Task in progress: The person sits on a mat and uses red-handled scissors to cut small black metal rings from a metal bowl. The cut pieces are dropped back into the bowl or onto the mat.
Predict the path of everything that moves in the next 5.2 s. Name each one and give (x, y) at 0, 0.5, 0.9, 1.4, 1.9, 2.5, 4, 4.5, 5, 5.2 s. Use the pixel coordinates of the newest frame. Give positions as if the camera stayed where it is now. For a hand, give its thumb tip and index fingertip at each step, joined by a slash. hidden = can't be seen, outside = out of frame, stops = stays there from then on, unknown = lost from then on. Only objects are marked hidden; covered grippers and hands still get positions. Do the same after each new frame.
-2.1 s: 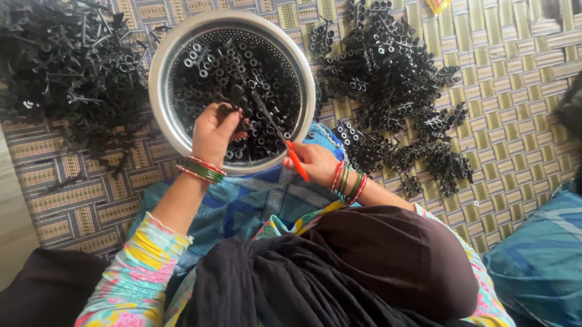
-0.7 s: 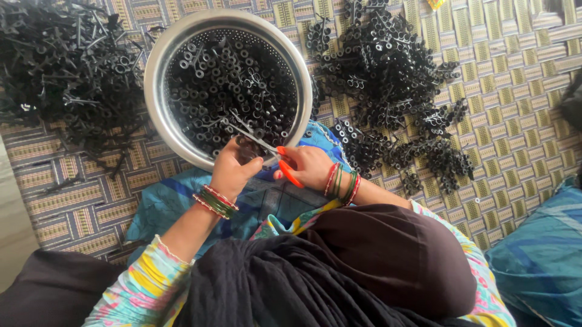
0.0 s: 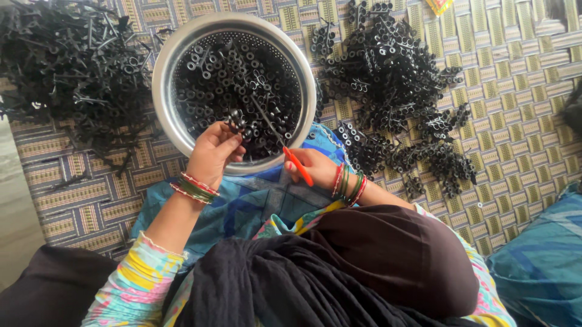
red-handled scissors: (281, 143) (274, 158) (275, 157) (275, 156) (278, 148) (279, 144) (276, 152) (282, 146) (276, 156) (275, 158)
black sprig of rings: (236, 124) (237, 140) (252, 149) (255, 157) hidden hidden hidden hidden hidden hidden
black sprig of rings: hidden hidden hidden hidden hidden (210, 120) (253, 156) (241, 141) stops
left hand: (241, 135)/(239, 131) (254, 145)/(246, 144) (262, 155)/(256, 145) (262, 162)/(256, 148) (171, 100)/(170, 87) (211, 120)/(210, 114) (266, 163)/(263, 155) (242, 152)/(243, 140) (248, 139)/(241, 137) (254, 145)/(247, 142)
right hand: (283, 166)/(289, 171) (279, 184)/(283, 168) (279, 181)/(285, 178) (278, 179)/(286, 178) (280, 169)/(292, 178) (281, 168)/(291, 166) (280, 179)/(287, 156) (284, 166)/(292, 173) (282, 183)/(289, 171) (279, 184)/(285, 168)

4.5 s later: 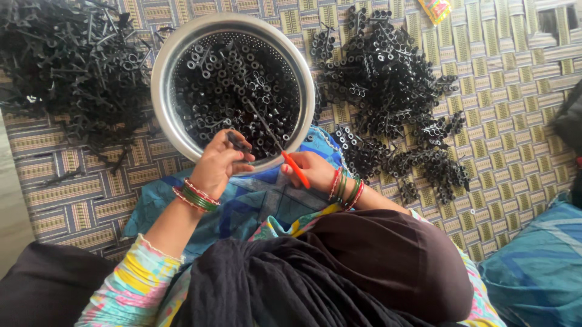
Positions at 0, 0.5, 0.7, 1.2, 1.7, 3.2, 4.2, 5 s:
red-handled scissors: (279, 148) (273, 158) (272, 159) (273, 157) (273, 157) (283, 142) (282, 150) (285, 147)
black sprig of rings: (238, 142) (236, 138) (234, 140) (248, 150) (252, 161) hidden hidden hidden
black sprig of rings: hidden hidden hidden hidden hidden (222, 115) (248, 137) (247, 147)
left hand: (239, 153)/(241, 141) (245, 140)/(238, 137) (251, 146)/(245, 143) (260, 154)/(252, 150) (261, 161)/(253, 158) (228, 116)/(232, 114) (261, 145)/(254, 139) (260, 154)/(264, 148)
right hand: (281, 168)/(288, 175) (279, 185)/(286, 173) (276, 185)/(281, 170) (278, 181)/(282, 174) (278, 179)/(276, 175) (282, 166)/(291, 172) (285, 170)/(294, 165) (286, 170)/(299, 168)

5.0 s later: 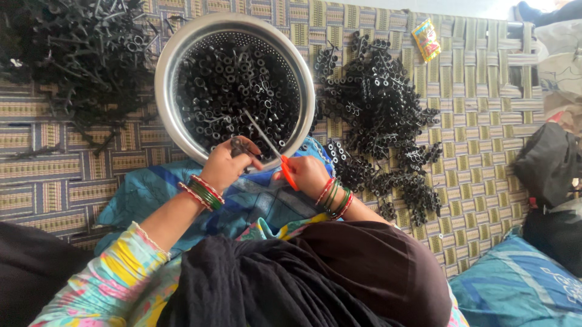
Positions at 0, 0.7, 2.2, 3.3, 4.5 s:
black sprig of rings: hidden hidden hidden (228, 126) (244, 147)
left hand: (252, 156)/(257, 151) (253, 146)/(247, 142) (203, 107)/(200, 101) (238, 124)/(234, 118) (259, 160)/(251, 146)
right hand: (274, 176)/(287, 176) (270, 188)/(284, 179) (275, 170)/(285, 183) (276, 173)/(288, 168) (271, 186)/(283, 174)

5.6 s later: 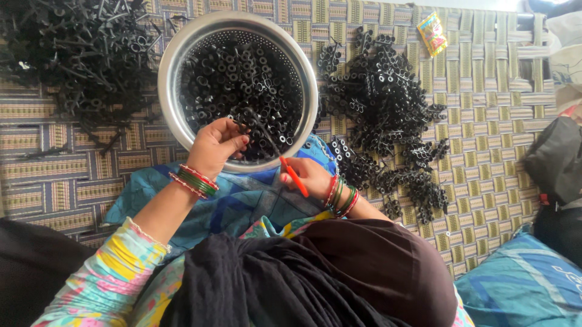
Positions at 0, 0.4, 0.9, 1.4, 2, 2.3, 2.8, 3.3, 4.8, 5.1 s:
red-handled scissors: (279, 155) (273, 160) (273, 160) (274, 158) (284, 144) (286, 144) (281, 145) (271, 155) (271, 153) (267, 160)
black sprig of rings: (238, 126) (241, 135) (247, 147) (254, 158) hidden hidden hidden hidden hidden hidden
black sprig of rings: hidden hidden hidden hidden hidden hidden (219, 93) (240, 136) (235, 121) (236, 133)
left hand: (249, 135)/(246, 131) (251, 137)/(245, 135) (259, 147)/(252, 143) (259, 158)/(254, 153) (185, 50)/(201, 53) (253, 61)/(277, 54) (231, 87)/(223, 79) (260, 143)/(248, 128) (242, 131)/(237, 126) (253, 145)/(246, 141)
right hand: (280, 178)/(285, 178) (277, 187)/(286, 180) (274, 186)/(284, 179) (277, 181)/(282, 183) (280, 165)/(291, 179) (282, 164)/(290, 179) (274, 168)/(286, 168) (268, 181)/(279, 165) (270, 179)/(279, 168) (269, 187)/(273, 168)

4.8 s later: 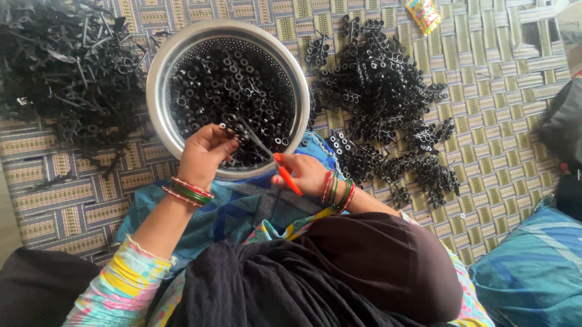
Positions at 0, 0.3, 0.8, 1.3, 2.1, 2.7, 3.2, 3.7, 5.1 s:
black sprig of rings: (229, 128) (232, 140) (247, 158) (151, 105) hidden hidden hidden hidden hidden
black sprig of rings: hidden hidden hidden hidden (217, 77) (243, 134) (243, 145) (243, 154) (250, 151)
left hand: (237, 137)/(233, 133) (251, 150)/(243, 147) (253, 157)/(245, 153) (132, 80)/(155, 84) (222, 78)/(223, 69) (257, 141)/(255, 131) (259, 153)/(256, 140) (255, 162)/(257, 157) (257, 153)/(254, 149)
right hand: (272, 181)/(281, 168) (272, 189)/(274, 170) (270, 187)/(275, 175) (274, 170)/(281, 179) (276, 170)/(285, 175) (272, 178)/(282, 162) (272, 182)/(283, 172) (274, 180)/(281, 176) (280, 175)/(277, 180)

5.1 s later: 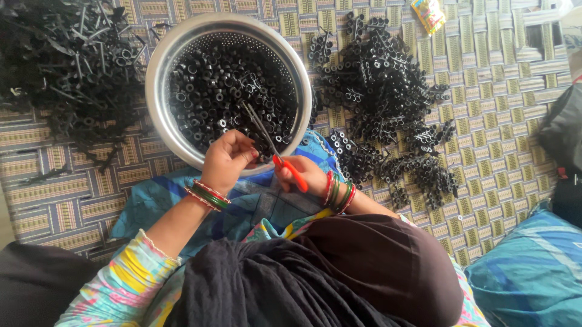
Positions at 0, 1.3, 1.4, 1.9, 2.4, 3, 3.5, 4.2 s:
red-handled scissors: (274, 151) (292, 134) (291, 135) (282, 105) (268, 107) (254, 138) (269, 142) (263, 149)
black sprig of rings: hidden (223, 86) (216, 95) (227, 101) (228, 116) (213, 119) (227, 127) (229, 137)
left hand: (257, 150)/(254, 146) (226, 90)/(230, 79) (224, 91)/(223, 86) (242, 91)/(242, 91) (246, 119)/(242, 108) (235, 119)/(228, 107) (241, 139)/(241, 124) (242, 145)/(248, 132)
right hand: (279, 174)/(277, 178) (284, 148)/(286, 166) (285, 146)/(287, 162) (264, 127)/(264, 114) (254, 131)/(259, 135) (253, 165)/(268, 152) (267, 168)/(281, 163) (263, 165)/(278, 171)

